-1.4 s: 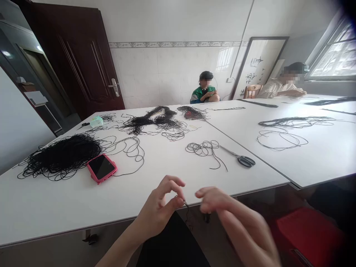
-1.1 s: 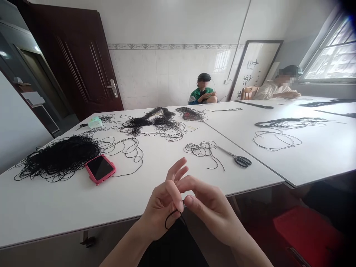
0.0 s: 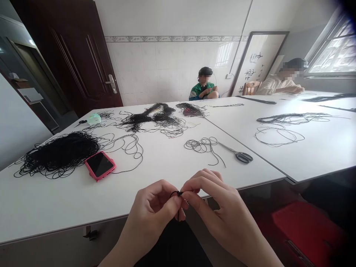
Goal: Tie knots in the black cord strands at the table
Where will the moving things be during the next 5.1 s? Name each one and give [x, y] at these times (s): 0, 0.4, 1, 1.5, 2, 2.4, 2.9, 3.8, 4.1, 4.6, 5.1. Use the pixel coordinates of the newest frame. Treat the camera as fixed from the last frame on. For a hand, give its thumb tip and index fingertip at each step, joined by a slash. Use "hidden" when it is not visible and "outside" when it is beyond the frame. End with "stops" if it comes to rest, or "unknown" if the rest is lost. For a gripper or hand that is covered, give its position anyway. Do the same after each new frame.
black cord strands: [179, 194] [181, 187] [183, 189] [187, 202] [185, 201] [185, 201] [184, 192] [179, 187] [179, 187] [180, 193] [182, 194]
left hand: [181, 193]/[183, 204] [183, 186]/[179, 200] [183, 187]/[181, 202] [189, 212]/[185, 212] [184, 198]/[182, 207] [188, 200]/[183, 210] [184, 190]/[178, 203] [177, 189]/[175, 201] [178, 187]/[174, 200] [172, 195]/[178, 203] [169, 196]/[183, 193]
right hand: [186, 190]/[185, 196] [188, 205]/[184, 205] [189, 212]/[187, 209] [194, 199]/[191, 203] [196, 197]/[191, 201] [199, 199]/[192, 205] [193, 209]/[193, 209] [182, 200]/[176, 206] [179, 202]/[172, 206] [188, 192]/[184, 192] [186, 193]/[183, 198]

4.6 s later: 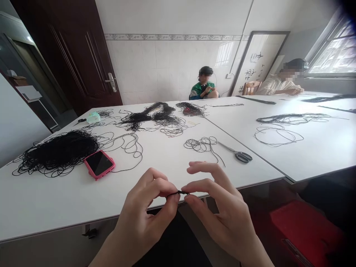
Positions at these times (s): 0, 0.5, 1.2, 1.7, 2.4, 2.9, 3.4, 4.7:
black cord strands: [181, 192] [182, 193] [179, 194] [180, 189] [177, 188] [174, 184] [189, 199] [188, 206]
left hand: [172, 193]/[178, 201] [170, 194]/[183, 192] [182, 195]/[180, 204] [182, 187]/[178, 199] [178, 187]/[174, 201] [175, 183]/[173, 194] [178, 198]/[184, 205] [184, 203]/[185, 215]
right hand: [189, 191]/[185, 191] [186, 192]/[184, 197] [189, 187]/[181, 193] [194, 193]/[189, 182] [183, 206]/[187, 232] [177, 212]/[191, 240] [199, 201]/[194, 203] [195, 201]/[192, 208]

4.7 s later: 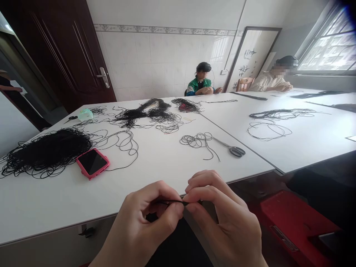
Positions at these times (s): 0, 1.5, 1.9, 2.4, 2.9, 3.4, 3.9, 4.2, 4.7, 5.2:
black cord strands: [184, 202] [151, 130] [145, 98] [144, 99] [143, 100] [137, 96] [146, 104] [148, 103] [147, 104] [144, 101]
left hand: [180, 200]/[181, 211] [150, 130]/[152, 136] [142, 97]/[146, 104] [141, 98]/[145, 103] [139, 100]/[143, 105] [134, 99]/[138, 102] [137, 111]/[145, 103] [144, 107]/[147, 106] [144, 104]/[146, 107] [142, 101]/[143, 109]
right hand: [191, 198]/[188, 205] [156, 126]/[154, 131] [150, 96]/[148, 95] [143, 110]/[144, 119] [143, 113]/[145, 122] [138, 111]/[143, 120] [150, 103]/[148, 104] [154, 102]/[151, 102] [152, 103]/[148, 103] [150, 102]/[149, 98]

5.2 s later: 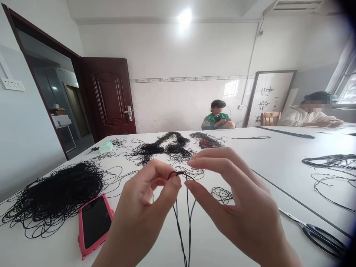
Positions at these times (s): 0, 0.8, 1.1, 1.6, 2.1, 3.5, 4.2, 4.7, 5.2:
black cord strands: [181, 174] [183, 172] [176, 165] [177, 176] [171, 182] outside [201, 175] [229, 167] hidden
left hand: [178, 174]/[179, 185] [179, 174]/[183, 181] [170, 165]/[172, 173] [179, 176]/[179, 182] [172, 176]/[164, 191] [157, 256]/[144, 264] [132, 253]/[136, 260] outside unknown
right hand: [192, 180]/[192, 175] [186, 186]/[198, 213] [178, 197]/[193, 219] [183, 176]/[177, 177] [175, 175]/[174, 183] [219, 259]/[204, 214] [276, 114]/[271, 118] outside unknown

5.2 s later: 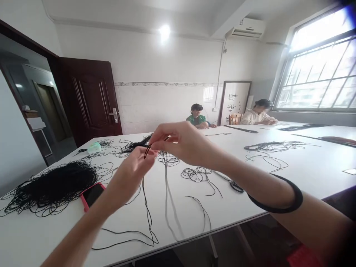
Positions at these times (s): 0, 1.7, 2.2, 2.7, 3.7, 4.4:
black cord strands: [148, 151] [156, 122] [157, 120] [151, 125] [148, 142] [155, 149]
left hand: [153, 152]/[156, 153] [152, 194]/[160, 199] [152, 197]/[159, 202] [147, 164]/[157, 162] [145, 141]/[145, 141] [154, 148]/[152, 153]

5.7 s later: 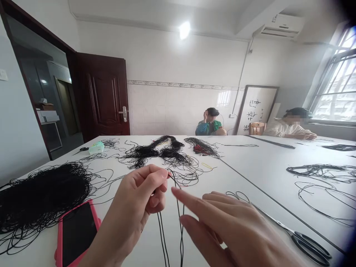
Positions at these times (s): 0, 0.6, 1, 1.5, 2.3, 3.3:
black cord strands: [172, 176] [176, 169] [184, 183] [192, 189] [189, 184] [183, 175]
left hand: [168, 169]/[164, 189] [155, 162]/[148, 175] [187, 177]/[179, 184] [196, 197]/[189, 194] [189, 184]/[181, 194] [183, 173]/[179, 183]
right hand: [191, 217]/[173, 200] [205, 178]/[201, 181] [202, 192]/[197, 195] [207, 184]/[202, 194] [204, 183]/[203, 189] [189, 175]/[181, 176]

